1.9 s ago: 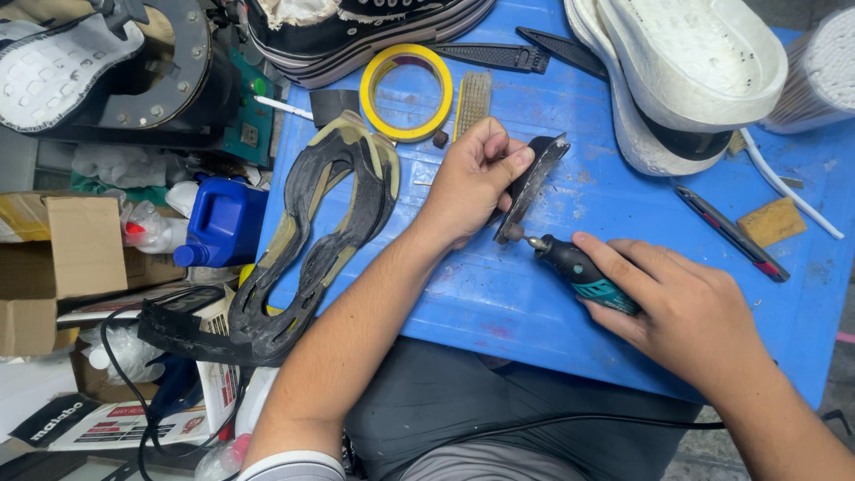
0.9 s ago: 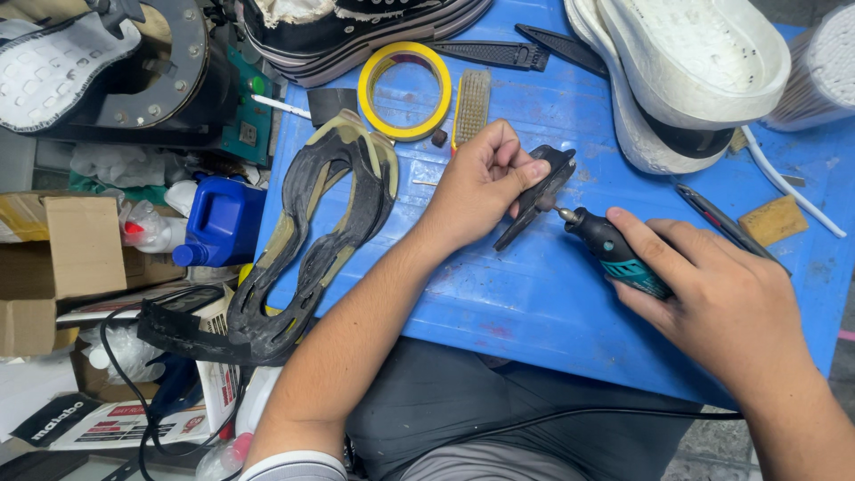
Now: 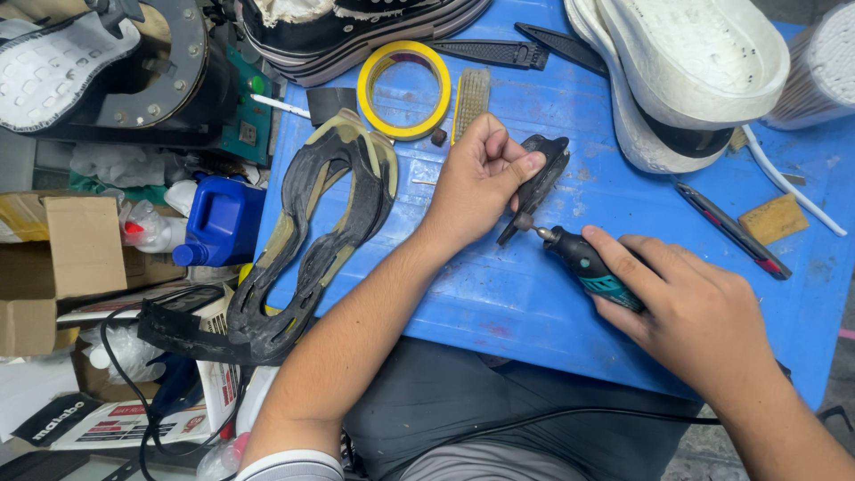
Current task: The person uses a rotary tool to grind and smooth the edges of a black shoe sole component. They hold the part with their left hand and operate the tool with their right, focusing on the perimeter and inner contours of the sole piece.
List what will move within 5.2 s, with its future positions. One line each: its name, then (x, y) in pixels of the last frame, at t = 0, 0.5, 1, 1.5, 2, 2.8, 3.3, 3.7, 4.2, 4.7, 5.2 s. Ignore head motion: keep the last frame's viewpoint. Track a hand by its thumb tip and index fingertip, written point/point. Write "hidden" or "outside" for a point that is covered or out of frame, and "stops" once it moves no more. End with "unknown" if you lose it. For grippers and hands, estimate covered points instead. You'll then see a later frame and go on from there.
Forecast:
teal and black rotary tool: (605, 278) (606, 279) (605, 279) (593, 289) (626, 275) (616, 266) (602, 277) (612, 270) (597, 281) (609, 274) (594, 295)
left hand: (538, 154)/(498, 153) (536, 154)/(498, 150) (534, 154)/(497, 152) (536, 153)/(499, 156) (537, 144)/(506, 152) (531, 138)/(510, 146) (524, 145)/(505, 156) (523, 132)/(505, 147) stops
right hand: (598, 300)/(589, 232) (598, 299)/(589, 233) (600, 303)/(587, 236) (592, 314)/(572, 248) (610, 291)/(611, 224) (603, 290)/(600, 218) (591, 299)/(585, 233) (598, 293)/(599, 221) (587, 307)/(577, 234) (599, 298)/(591, 228) (589, 321)/(570, 249)

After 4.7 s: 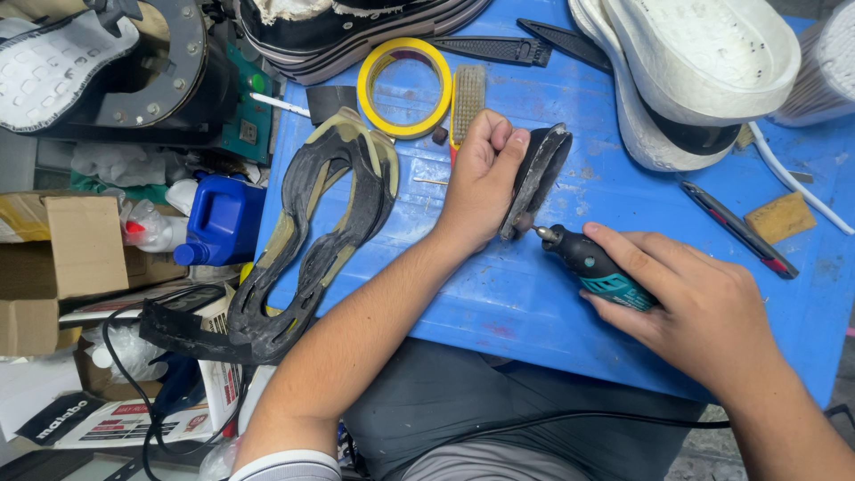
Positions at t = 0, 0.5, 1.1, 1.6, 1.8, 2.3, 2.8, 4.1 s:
black U-shaped sole piece: (538, 174) (538, 176) (541, 177) (550, 174) (562, 163) (515, 191) (516, 183) (526, 145)
teal and black rotary tool: (608, 274) (593, 295) (612, 274) (674, 283) (705, 281) (673, 259) (643, 257) (641, 250)
left hand: (522, 138)/(503, 149) (524, 135)/(507, 148) (526, 143)/(507, 155) (534, 143)/(522, 130) (545, 167)/(537, 97) (527, 165)/(528, 156) (511, 166)/(506, 97) (500, 141)/(525, 137)
right hand: (598, 298)/(590, 228) (588, 322)/(569, 249) (598, 300)/(593, 228) (641, 313)/(661, 221) (672, 316)/(700, 222) (668, 285)/(628, 210) (646, 266)/(617, 189) (653, 261)/(617, 177)

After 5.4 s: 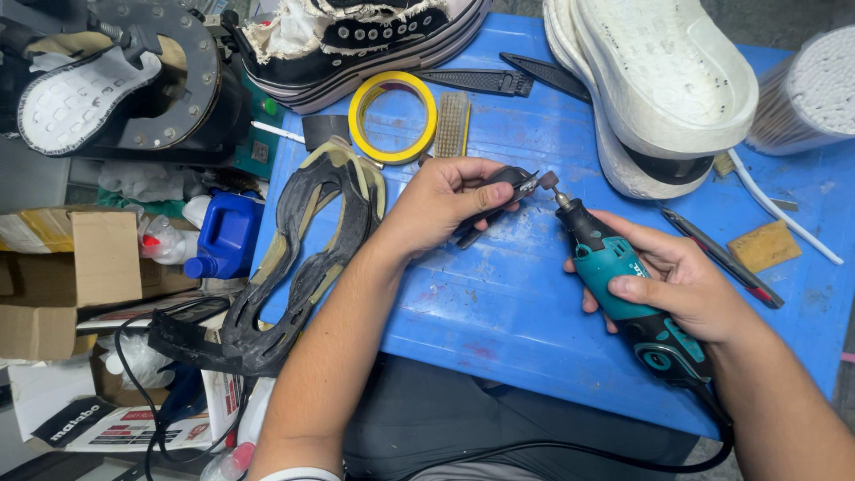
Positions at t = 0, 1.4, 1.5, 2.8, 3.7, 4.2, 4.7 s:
black U-shaped sole piece: (513, 183) (515, 178) (515, 179) (519, 187) (538, 155) (543, 164) (540, 163)
teal and black rotary tool: (624, 285) (613, 282) (614, 282) (616, 283) (647, 277) (638, 257) (623, 261)
right hand: (614, 285)/(585, 216) (598, 291)/(583, 218) (599, 291)/(584, 218) (597, 302)/(586, 221) (624, 316)/(624, 216) (627, 292)/(611, 198) (614, 295)/(597, 209)

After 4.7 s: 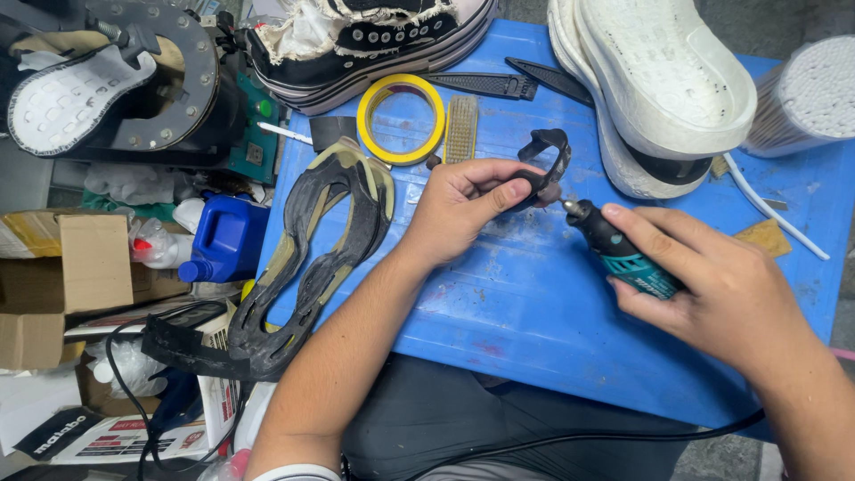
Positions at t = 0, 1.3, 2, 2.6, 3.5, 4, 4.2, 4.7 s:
black U-shaped sole piece: (550, 163) (556, 167) (550, 165) (546, 162) (547, 165) (541, 170) (540, 172) (530, 168)
teal and black rotary tool: (632, 258) (646, 256) (625, 266) (608, 269) (624, 261) (622, 262) (621, 266) (627, 273)
left hand: (527, 189)/(541, 175) (527, 189)/(543, 172) (526, 186)/(542, 167) (525, 183)/(542, 165) (525, 182)/(543, 166) (523, 179)/(541, 161) (523, 179)/(541, 161) (515, 172)/(523, 154)
right hand: (622, 291)/(609, 208) (620, 284)/(630, 195) (607, 294)/(608, 209) (594, 300)/(588, 220) (605, 286)/(609, 205) (601, 290)/(606, 209) (604, 291)/(603, 210) (606, 300)/(608, 215)

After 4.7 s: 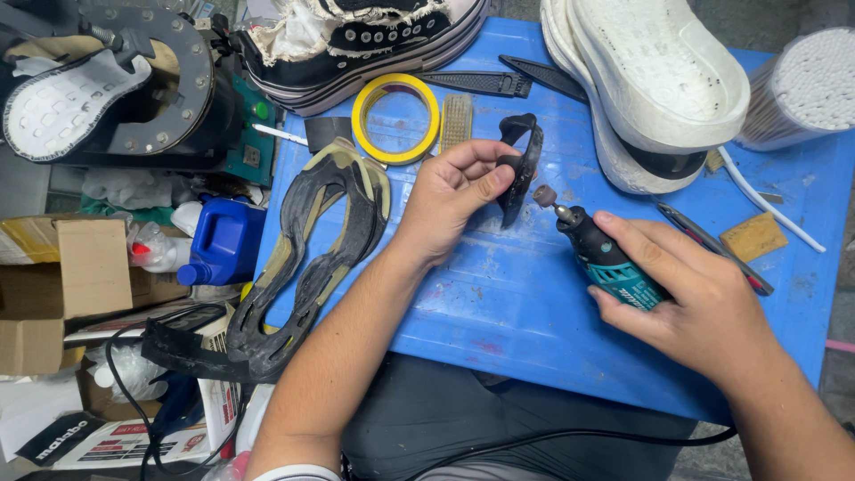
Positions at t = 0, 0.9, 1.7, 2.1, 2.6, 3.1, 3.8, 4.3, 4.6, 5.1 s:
black U-shaped sole piece: (522, 170) (517, 189) (515, 195) (514, 193) (509, 190) (509, 190) (508, 185) (507, 184) (498, 167) (530, 173)
teal and black rotary tool: (620, 273) (585, 287) (592, 276) (590, 277) (583, 282) (576, 288) (567, 296) (564, 296) (568, 308) (652, 307)
left hand: (508, 173)/(515, 155) (512, 176)/(519, 163) (512, 177)/(519, 168) (511, 174)/(518, 166) (506, 171)/(516, 163) (505, 168)/(514, 160) (499, 163)/(513, 158) (497, 162)/(509, 155) (481, 149)/(499, 144) (485, 159)/(496, 166)
right hand: (599, 299)/(600, 215) (580, 316)/(555, 245) (587, 309)/(565, 233) (587, 310)/(565, 234) (583, 317)/(553, 245) (577, 321)/(545, 254) (568, 328)/(532, 267) (567, 327)/(525, 264) (571, 339)/(526, 273) (628, 333)/(632, 248)

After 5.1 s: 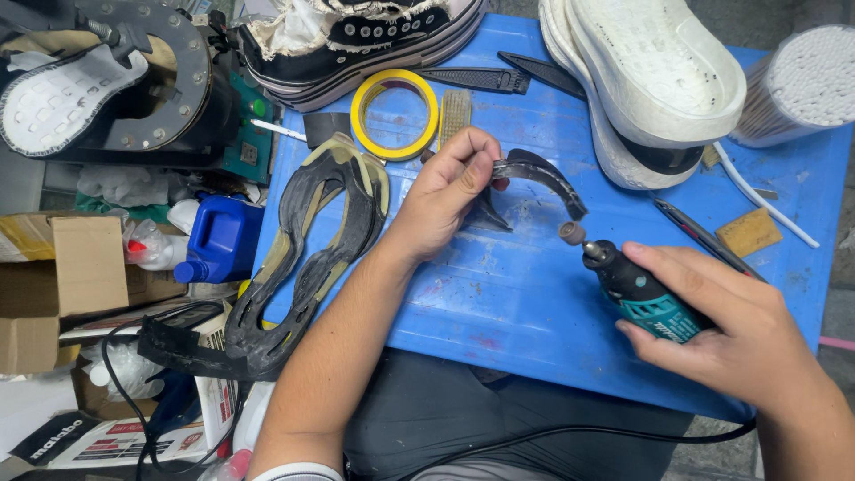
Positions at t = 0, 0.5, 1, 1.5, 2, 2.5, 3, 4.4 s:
black U-shaped sole piece: (530, 171) (516, 181) (527, 179) (528, 190) stops
teal and black rotary tool: (652, 305) (665, 276) (653, 266) (639, 253) (632, 250) (624, 249) (621, 254) (587, 281)
left hand: (486, 157)/(497, 165) (483, 221)/(521, 151) (506, 212)/(511, 196) (505, 200)/(524, 178) (508, 207)/(530, 185) (509, 209)/(530, 183) (510, 208)/(529, 183) (509, 198)/(524, 179)
right hand: (629, 331)/(632, 246) (638, 305)/(655, 214) (625, 298)/(637, 207) (622, 289)/(619, 196) (619, 285)/(613, 196) (613, 282)/(604, 194) (609, 283)/(601, 198) (583, 319)/(561, 241)

